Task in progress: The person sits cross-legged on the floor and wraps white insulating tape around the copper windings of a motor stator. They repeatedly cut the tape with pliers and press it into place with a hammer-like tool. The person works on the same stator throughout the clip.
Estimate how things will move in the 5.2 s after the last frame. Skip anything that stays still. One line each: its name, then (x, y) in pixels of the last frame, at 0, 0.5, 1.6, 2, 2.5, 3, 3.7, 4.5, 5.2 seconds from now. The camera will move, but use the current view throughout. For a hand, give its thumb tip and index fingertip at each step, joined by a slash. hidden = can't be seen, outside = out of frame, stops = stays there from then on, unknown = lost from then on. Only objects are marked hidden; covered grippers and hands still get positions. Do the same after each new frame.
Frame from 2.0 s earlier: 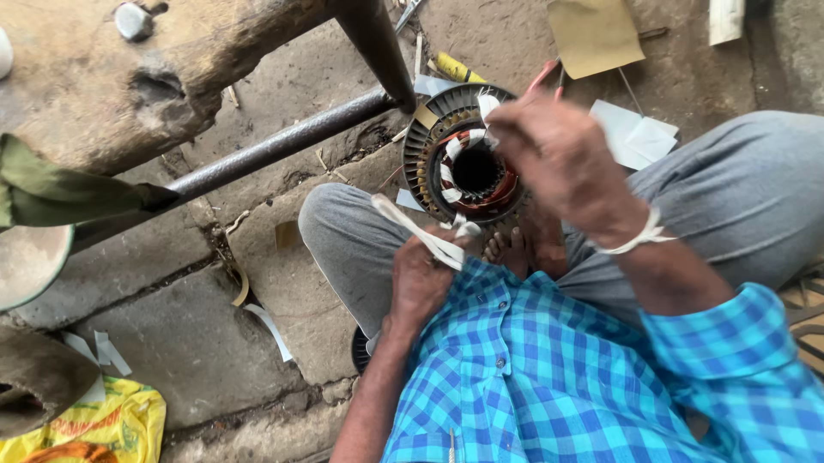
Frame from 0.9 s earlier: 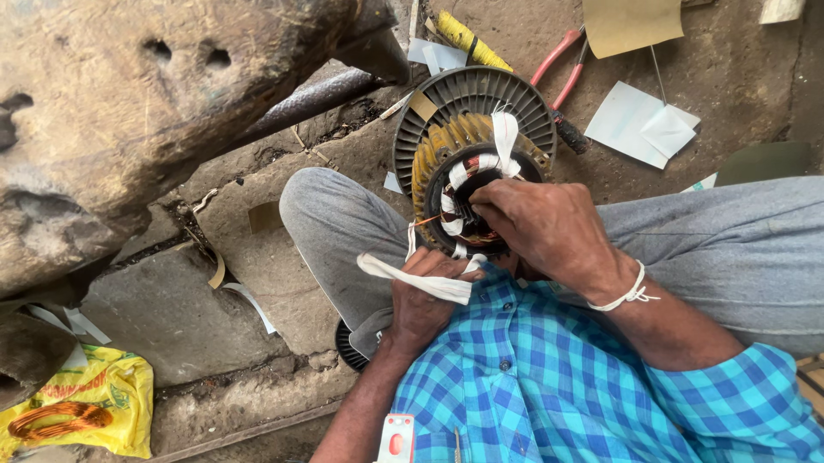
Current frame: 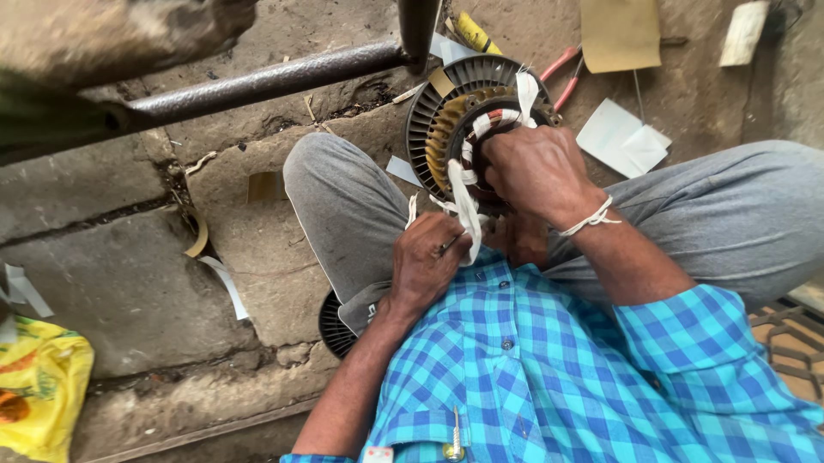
white cloth tape strip: (465, 208) (492, 187) (656, 239) (635, 236) (644, 182) (663, 186) (665, 180) (663, 177) (675, 233)
motor stator with copper windings: (484, 149) (484, 149) (484, 149) (484, 149) (484, 149) (484, 149) (503, 140) stops
left hand: (475, 234)/(465, 236) (500, 221)/(500, 223) (465, 205)/(467, 196) (470, 220)/(471, 207) (484, 230)/(469, 172) (537, 171)/(532, 124) (492, 205)/(486, 193) (483, 193)/(471, 176) (500, 182)/(491, 178)
right hand: (496, 168)/(504, 165) (504, 163)/(503, 157) (780, 269)/(774, 255) (801, 214)/(795, 197) (703, 197)/(724, 180) (506, 208)/(496, 190) (515, 190)/(519, 185) (513, 178)/(515, 177) (537, 216)/(540, 212)

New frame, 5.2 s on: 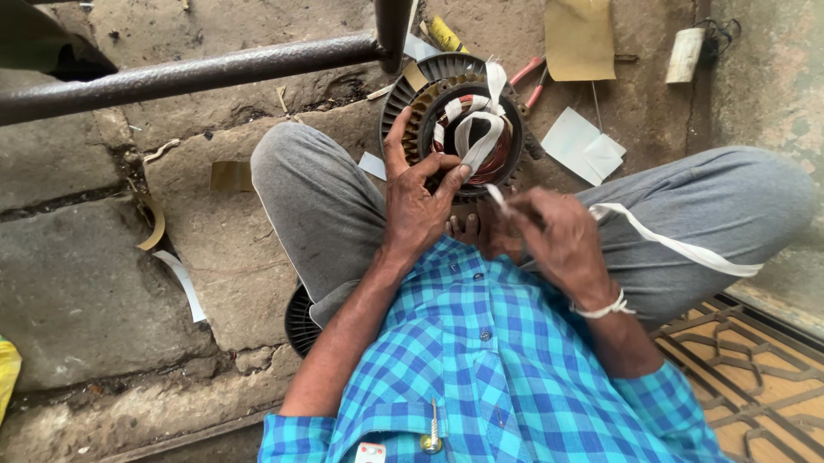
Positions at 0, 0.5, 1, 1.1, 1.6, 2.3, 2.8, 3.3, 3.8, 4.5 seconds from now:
white cloth tape strip: (631, 221) (626, 241) (625, 239) (628, 239) (627, 229) (631, 228) (640, 237) (630, 246) (651, 245) (612, 235)
left hand: (469, 172)/(461, 169) (468, 167)/(437, 142) (469, 171)/(436, 133) (470, 173)/(434, 131) (493, 189)/(432, 116) (493, 186)/(430, 108) (484, 216)/(402, 135) (440, 223)/(433, 87) (444, 200)/(417, 112) (459, 227)/(468, 245)
right hand: (505, 208)/(508, 205) (506, 206)/(521, 190) (525, 185)/(519, 200) (520, 174)/(522, 187) (501, 184)/(513, 186) (515, 109)/(529, 112) (492, 96)/(484, 93) (527, 121)/(515, 121) (523, 171)/(528, 177) (472, 274)/(489, 272)

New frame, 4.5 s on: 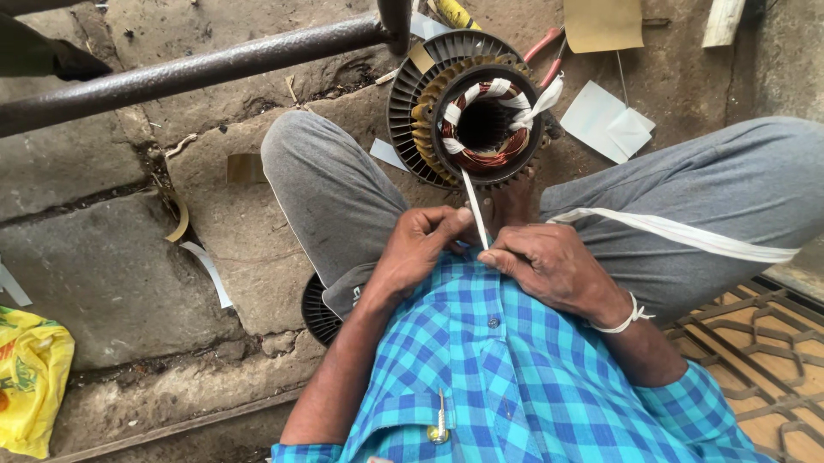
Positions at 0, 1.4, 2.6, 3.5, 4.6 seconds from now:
left hand: (469, 214)/(479, 232) (470, 238)/(470, 240) (470, 232)/(478, 245) (461, 203)/(463, 177) (470, 191)/(475, 175)
right hand: (481, 262)/(500, 260) (480, 222)/(480, 201) (477, 212)/(478, 199) (489, 214)/(489, 204) (515, 200)/(523, 194)

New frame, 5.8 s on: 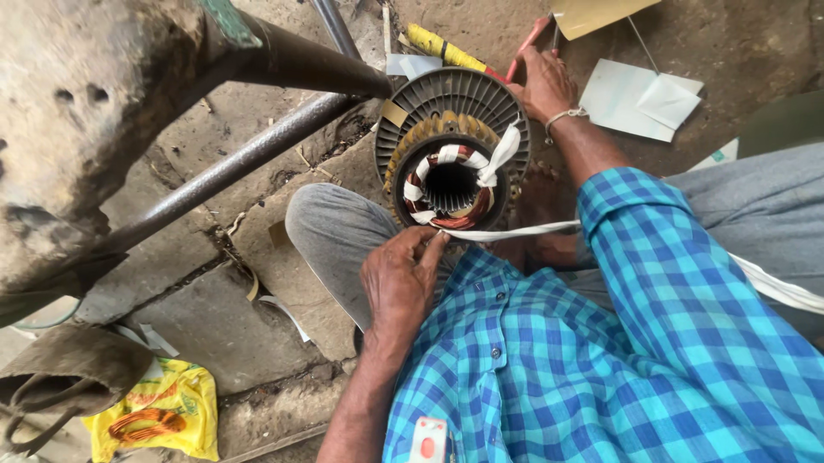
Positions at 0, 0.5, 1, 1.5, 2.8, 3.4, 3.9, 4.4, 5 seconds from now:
white cloth tape strip: (547, 228) (548, 222) (564, 219) (656, 242) (625, 218) (550, 225) (605, 237) (701, 266) (525, 220)
hammer with yellow and red handle: (466, 60) (537, 18) (496, 423) (526, 349) (497, 344) (297, 407) outside (411, 424) (469, 350)
left hand: (442, 237)/(433, 234) (452, 226)/(444, 223) (460, 215)/(450, 213) (454, 219)/(448, 213) (460, 221)/(453, 214) (479, 207)/(400, 164) (482, 204)/(400, 160) (486, 200)/(405, 159) (473, 212)/(398, 168)
right hand: (479, 80)/(505, 44) (529, 6)/(527, 22) (549, 306)/(562, 261) (499, 308)/(500, 289) (487, 331)/(485, 298) (386, 314)/(402, 271) (395, 386)/(419, 330) (463, 343)/(455, 318) (498, 298)/(505, 256)

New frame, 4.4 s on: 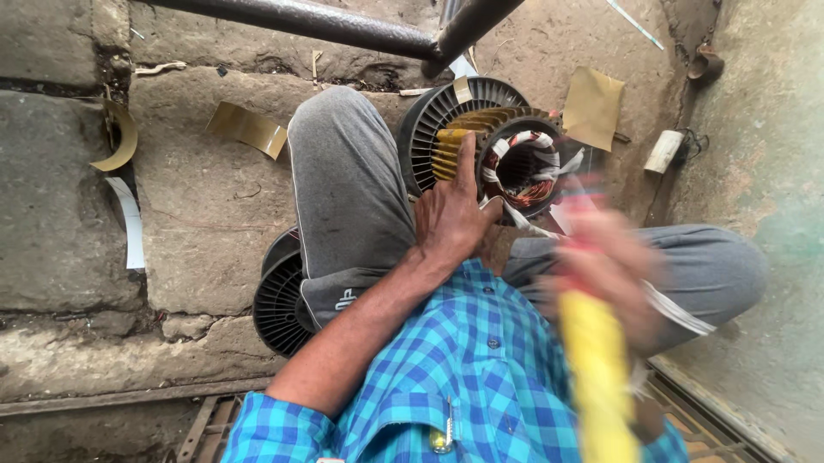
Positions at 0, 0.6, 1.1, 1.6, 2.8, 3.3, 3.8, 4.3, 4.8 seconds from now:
white cloth tape strip: (657, 298) (533, 228) (624, 282) (608, 245) (496, 350) (606, 288) (622, 289) (462, 165) (468, 170)
hammer with yellow and red handle: (586, 302) (632, 262) (588, 151) (526, 80) stops
left hand: (502, 200)/(462, 128) (487, 204)/(455, 130) (469, 206)/(436, 129) (452, 225)/(428, 162) (439, 228)/(435, 232) (431, 216)/(419, 220) (442, 215)/(441, 215) (422, 214)/(429, 212) (415, 196)/(424, 194)
right hand: (531, 284)/(558, 252) (586, 254)/(607, 223) (573, 152)/(580, 158) (669, 210)/(676, 201) (500, 387)/(512, 374) unknown

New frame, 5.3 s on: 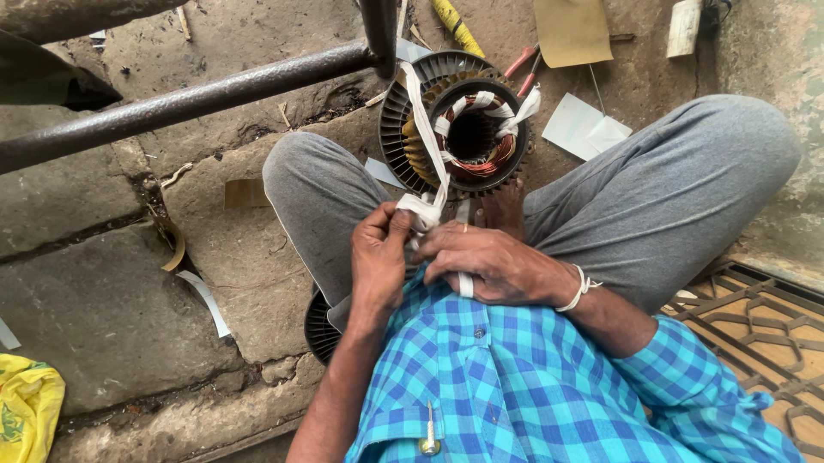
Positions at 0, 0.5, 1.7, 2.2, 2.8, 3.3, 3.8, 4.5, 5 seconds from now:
white cloth tape strip: (435, 157) (439, 164) (428, 166) (415, 178) (420, 181) (418, 176) (414, 173) (418, 181) (409, 205)
thin copper wire needle: hidden hidden hidden hidden hidden hidden hidden (466, 209) (446, 122)
left hand: (408, 208)/(420, 210) (391, 194)/(404, 192) (425, 214)/(429, 223) (450, 226)/(448, 214) (455, 218)/(454, 207) (457, 212)/(458, 204) (448, 209)/(447, 198) (444, 226)/(442, 216) (420, 229)/(431, 213)
right hand: (449, 289)/(430, 277) (461, 237)/(458, 223) (506, 221)/(498, 205) (471, 224)/(461, 207) (477, 206)/(472, 199) (493, 199)/(485, 206) (521, 200)/(516, 180) (502, 205)/(494, 194) (513, 73)/(514, 64)

